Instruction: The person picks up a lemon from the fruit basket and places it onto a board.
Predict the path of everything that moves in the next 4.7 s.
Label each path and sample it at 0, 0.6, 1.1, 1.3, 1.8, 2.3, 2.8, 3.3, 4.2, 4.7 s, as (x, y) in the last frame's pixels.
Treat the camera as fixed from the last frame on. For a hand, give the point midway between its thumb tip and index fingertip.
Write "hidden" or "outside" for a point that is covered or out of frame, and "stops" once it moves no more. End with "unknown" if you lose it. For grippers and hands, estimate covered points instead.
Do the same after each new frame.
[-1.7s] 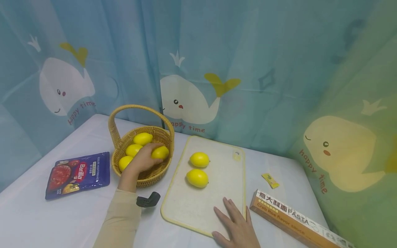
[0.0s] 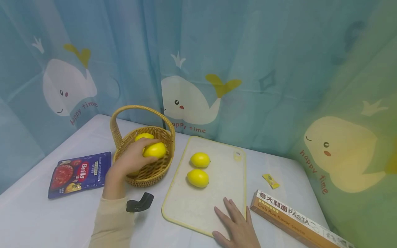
yellow lemon: (155, 150) (177, 163) (189, 179) (191, 183) (192, 186) (192, 185) (195, 183) (196, 182) (194, 187) (192, 190)
yellow lemon: (198, 178) (198, 178) (198, 178) (198, 178) (198, 178) (204, 174) (205, 172) (207, 171) (203, 177) (203, 177)
left hand: (166, 149) (186, 162) (199, 178) (201, 183) (202, 186) (198, 185) (200, 183) (202, 182) (201, 182) (198, 187)

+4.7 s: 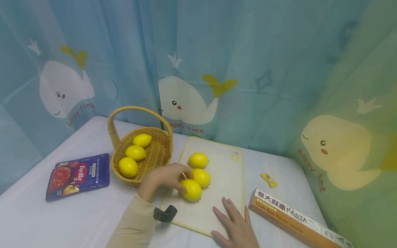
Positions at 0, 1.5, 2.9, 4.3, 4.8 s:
yellow lemon: (190, 190) (197, 172) stops
yellow lemon: (128, 167) (128, 167) (128, 167) (129, 168) (138, 167)
yellow lemon: (200, 178) (207, 162) stops
left hand: (197, 187) (205, 171) (203, 165) (149, 162) (148, 165)

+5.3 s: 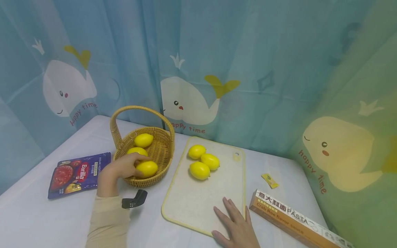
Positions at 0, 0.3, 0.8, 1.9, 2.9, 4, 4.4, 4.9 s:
yellow lemon: (146, 169) (149, 169) (152, 167) (156, 164) (171, 161) (191, 177) (190, 179) (191, 181)
left hand: (156, 167) (158, 168) (162, 166) (165, 163) (179, 161) (199, 176) (199, 179) (199, 180)

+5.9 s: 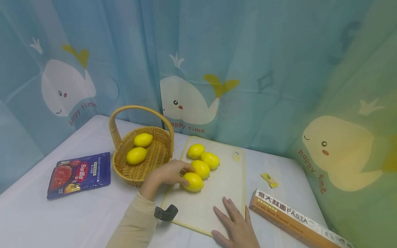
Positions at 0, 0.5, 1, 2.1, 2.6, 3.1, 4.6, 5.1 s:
left hand: (200, 178) (198, 179) (197, 177) (170, 164) (158, 151) (158, 153) (155, 157) (155, 156)

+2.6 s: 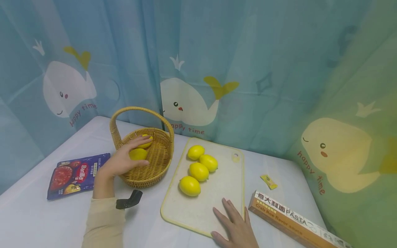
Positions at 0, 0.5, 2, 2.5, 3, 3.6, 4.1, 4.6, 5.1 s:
yellow lemon: (138, 155) (138, 155) (143, 158) (143, 157) (145, 159) (147, 155) (150, 153) (157, 157) (169, 165)
left hand: (159, 152) (158, 154) (155, 158) (155, 157) (157, 158) (159, 154) (161, 152) (167, 157) (180, 166)

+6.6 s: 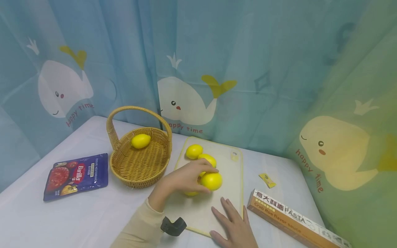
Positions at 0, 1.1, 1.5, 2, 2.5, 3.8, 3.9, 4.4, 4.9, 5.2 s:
yellow lemon: (211, 181) (213, 190) (213, 190) (211, 191) (211, 190) (214, 196) stops
left hand: (222, 182) (223, 192) (223, 191) (221, 191) (222, 190) (178, 157) (170, 150) (152, 138) (151, 142) (151, 145)

